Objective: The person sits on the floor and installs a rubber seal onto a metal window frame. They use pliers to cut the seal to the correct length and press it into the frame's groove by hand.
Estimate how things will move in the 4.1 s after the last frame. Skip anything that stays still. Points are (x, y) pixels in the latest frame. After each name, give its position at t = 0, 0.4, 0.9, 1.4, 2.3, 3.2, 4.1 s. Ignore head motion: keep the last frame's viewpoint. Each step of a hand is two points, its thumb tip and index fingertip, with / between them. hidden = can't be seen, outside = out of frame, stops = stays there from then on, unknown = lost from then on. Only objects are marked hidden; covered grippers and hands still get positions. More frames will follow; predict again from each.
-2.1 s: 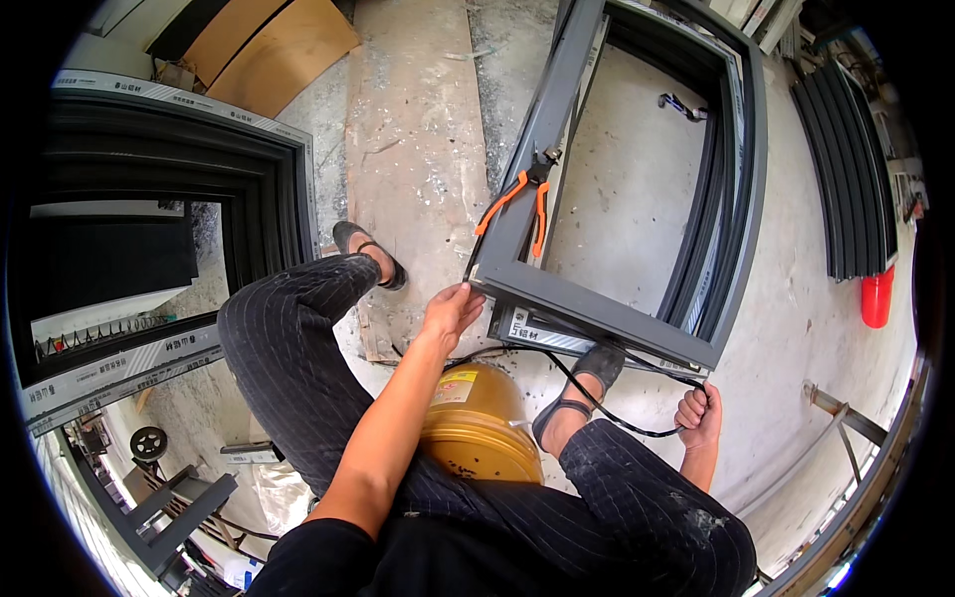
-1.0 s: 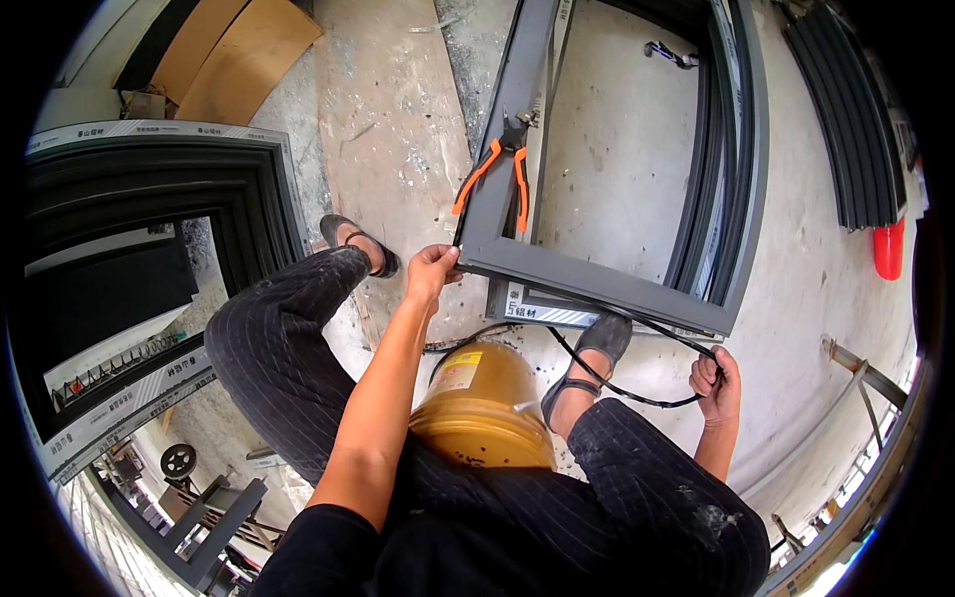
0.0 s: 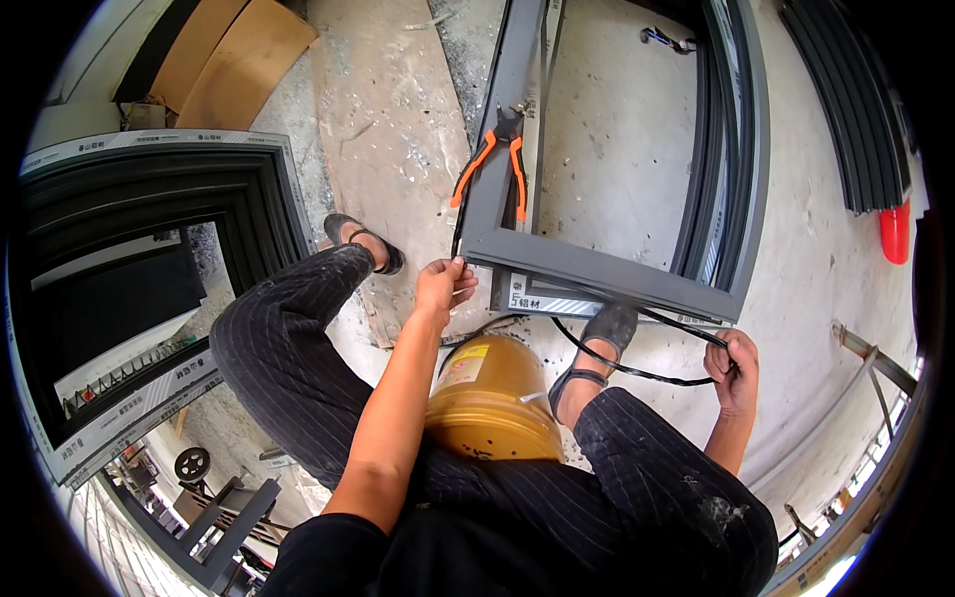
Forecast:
gray metal window frame: (630, 140) (629, 140) (623, 136) (601, 118) (600, 122) (603, 126) (594, 128)
black rubber seal strip: (639, 309) (639, 306) (639, 300) (611, 283) (604, 290) (614, 276) (612, 278)
left hand: (461, 260)/(464, 267) (458, 258)/(461, 262) (452, 238)/(458, 243) (414, 180)/(420, 185) (419, 177)/(426, 183) (450, 193)/(450, 201) (410, 178)/(408, 184)
right hand: (739, 338)/(733, 361) (729, 328)/(724, 352) (710, 324)/(709, 346) (684, 329)/(688, 325) (691, 325)/(686, 356) (673, 310)/(664, 328) (660, 318)/(663, 326)

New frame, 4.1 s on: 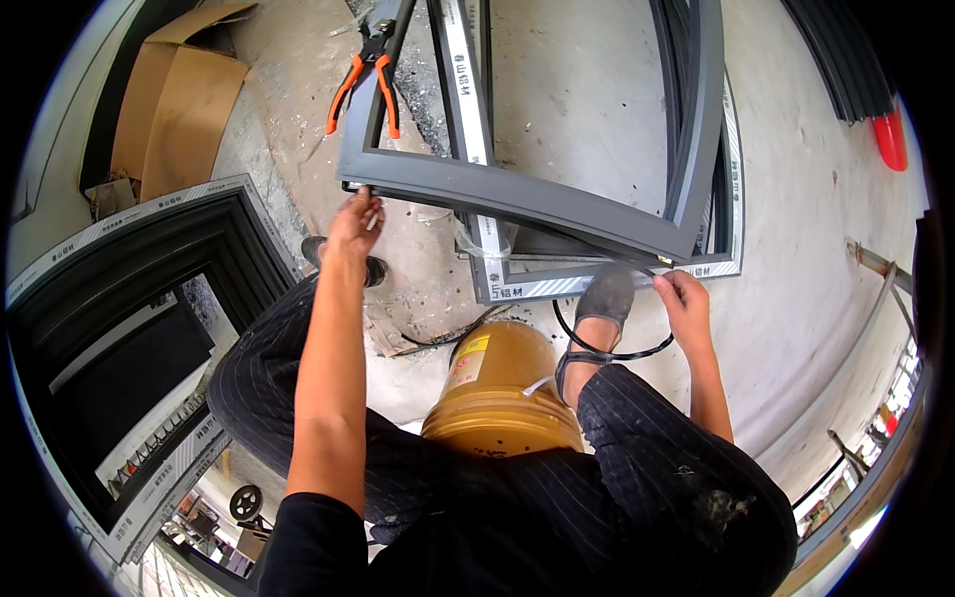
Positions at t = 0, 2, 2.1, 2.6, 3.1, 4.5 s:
gray metal window frame: (546, 87) (552, 80) (553, 80) (553, 83) (570, 67) (570, 57)
black rubber seal strip: (597, 246) (605, 251) (607, 251) (611, 252) (608, 250) (437, 242)
left hand: (367, 188)/(367, 194) (523, 217)/(528, 222) (542, 221)/(542, 228) (548, 225)/(555, 233) (414, 197)/(423, 192) (358, 141)/(362, 133)
right hand: (658, 280)/(663, 288) (647, 275)/(650, 283) (646, 271)/(650, 283) (650, 279)/(655, 283) (660, 253)/(675, 217) (462, 269)/(495, 253)

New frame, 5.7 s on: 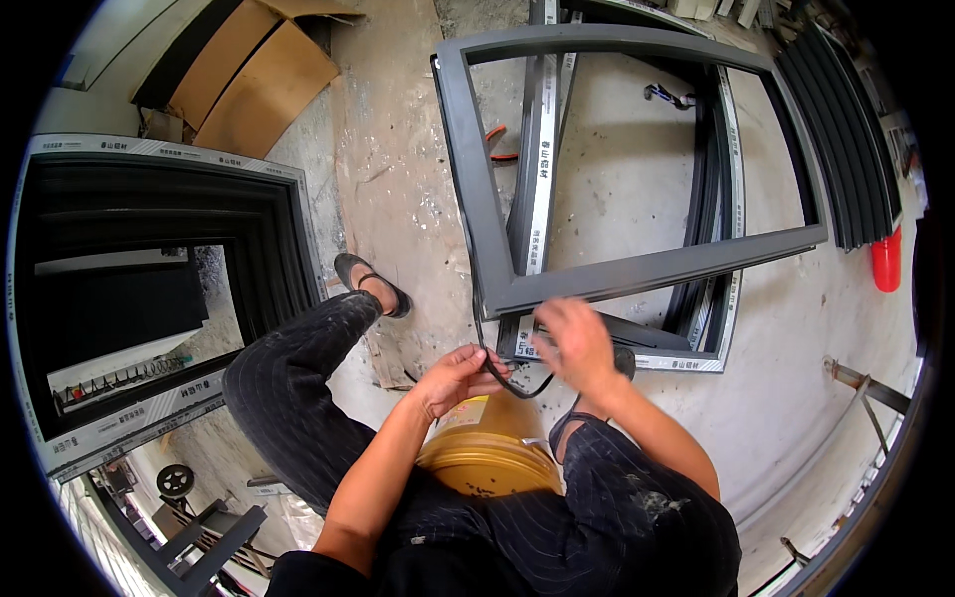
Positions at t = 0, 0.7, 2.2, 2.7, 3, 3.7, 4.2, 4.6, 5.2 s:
black rubber seal strip: (483, 346) (488, 338) (502, 333) (484, 347) (488, 348) (491, 332) (493, 334) (494, 323) (497, 333)
left hand: (481, 348)/(494, 359) (465, 225)/(470, 232) (467, 267)/(480, 268) (478, 267)/(480, 274) (475, 279)/(484, 286) (464, 185)/(467, 192) (469, 190)/(474, 198) (485, 277)/(490, 284) (450, 229)/(455, 237)
right hand: (537, 342)/(543, 311) (525, 394)/(516, 394) (549, 364)/(553, 354) (502, 376)/(486, 379) (507, 382)/(493, 385) (513, 373)/(498, 377) (513, 377)/(508, 373) (585, 255)/(593, 252) (581, 254)/(601, 266)

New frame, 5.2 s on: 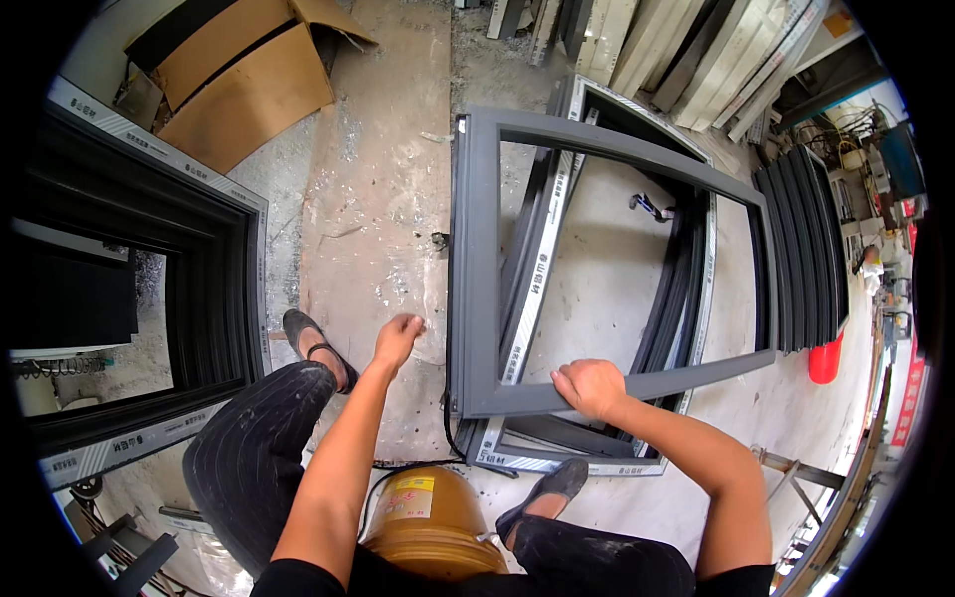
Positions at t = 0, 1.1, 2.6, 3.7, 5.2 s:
black rubber seal strip: (448, 425) (448, 425) (461, 432) (457, 442) (454, 440)
orange-handled pliers: (440, 240) (399, 362) (479, 456) (490, 436) (484, 425)
left hand: (420, 317)/(421, 324) (401, 389)/(391, 380) (454, 432)/(455, 422) (453, 415)/(456, 418) (449, 418)/(447, 420)
right hand: (556, 376)/(570, 386) (560, 379)/(573, 386) (492, 500)/(476, 460) (503, 465)/(503, 429) (501, 453)/(498, 427)

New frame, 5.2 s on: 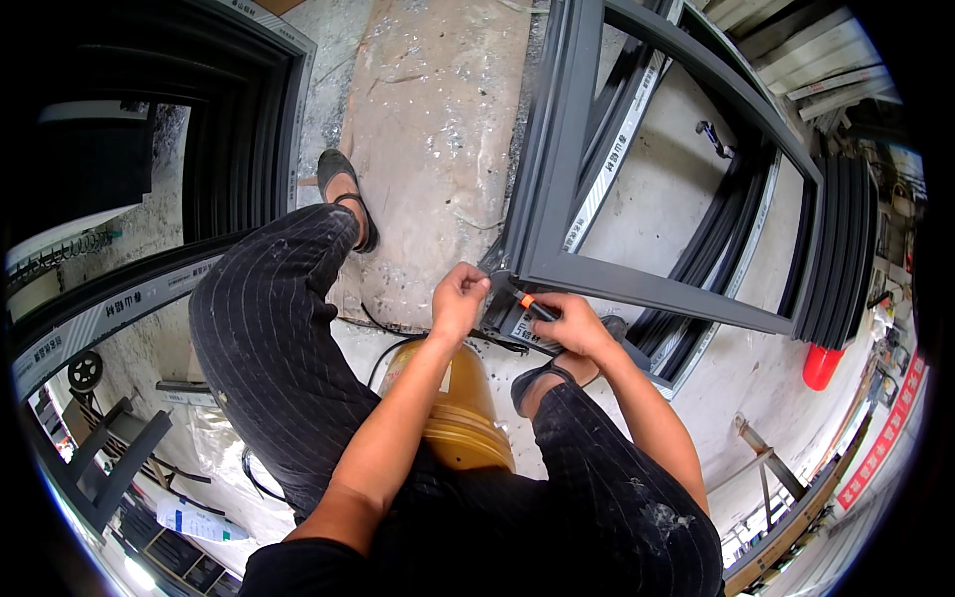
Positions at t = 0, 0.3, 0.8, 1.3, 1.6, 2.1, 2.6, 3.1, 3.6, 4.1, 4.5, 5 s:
black rubber seal strip: (482, 310) (483, 311) (481, 313) (484, 317) (478, 310) (473, 320) (476, 318) (494, 301) (487, 302) (487, 304) (513, 292) (513, 287)
orange-handled pliers: (521, 297) (524, 298) (522, 298) (523, 300) (539, 318) (563, 218) (565, 223) stops
left hand: (488, 282)/(485, 284) (488, 283)/(485, 283) (485, 283)/(480, 280) (480, 281)/(476, 277) (478, 280)/(472, 278) (485, 280)/(481, 282) (483, 279)/(481, 280) (480, 269)/(478, 274) (488, 246)/(488, 252) (482, 258)/(482, 261) (483, 277)/(488, 275) (488, 265)/(487, 273)
right hand: (536, 329)/(536, 301) (534, 327)/(532, 303) (535, 328)/(532, 301) (538, 326)/(536, 302) (553, 345)/(559, 317) (556, 251)/(593, 221) (569, 263)/(597, 240) (501, 330)/(507, 319) (500, 326)/(494, 322) (499, 326)/(494, 324) (530, 305)/(527, 301) (534, 289)/(530, 292)

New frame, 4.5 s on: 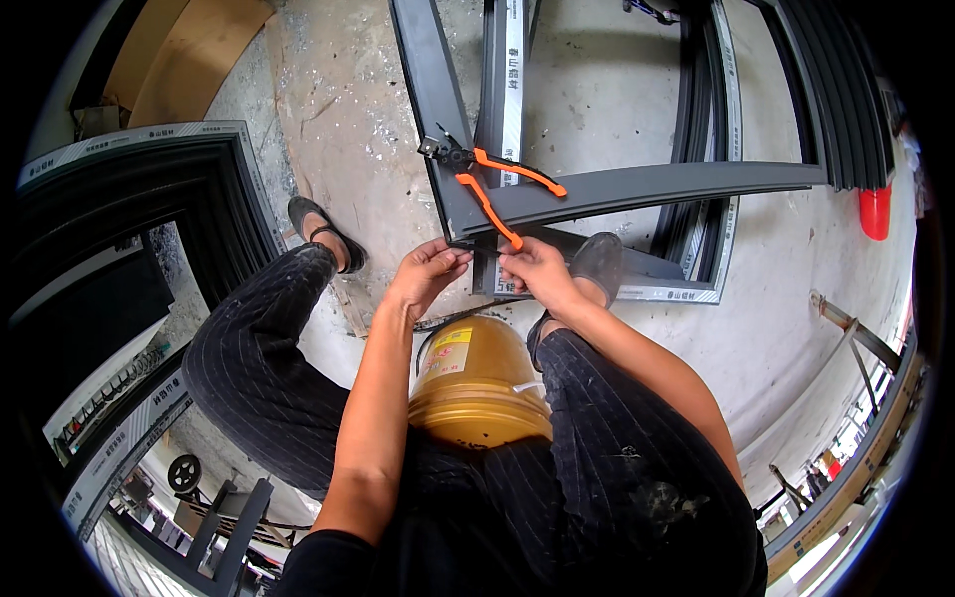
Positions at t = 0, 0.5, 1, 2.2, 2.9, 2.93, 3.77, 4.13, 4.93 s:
gray metal window frame: (618, 72) (618, 72) (618, 72) (620, 77) (567, 94) (565, 95) (562, 106) stops
black rubber seal strip: (483, 251) (485, 246) (501, 247) (657, 248) (598, 228) (598, 228) (569, 270) (578, 237) (574, 253)
left hand: (449, 249)/(457, 245) (452, 236)/(457, 244) (463, 236)/(466, 240) (450, 240)/(454, 244) (322, 160)/(328, 162) stops
right hand: (501, 258)/(500, 254) (504, 240)/(504, 244) (512, 263)/(514, 258) (715, 161)/(716, 155) (708, 278)/(719, 255) (712, 283)/(722, 263) (736, 324)/(727, 354) (704, 297)/(699, 304) (723, 308)/(712, 332)

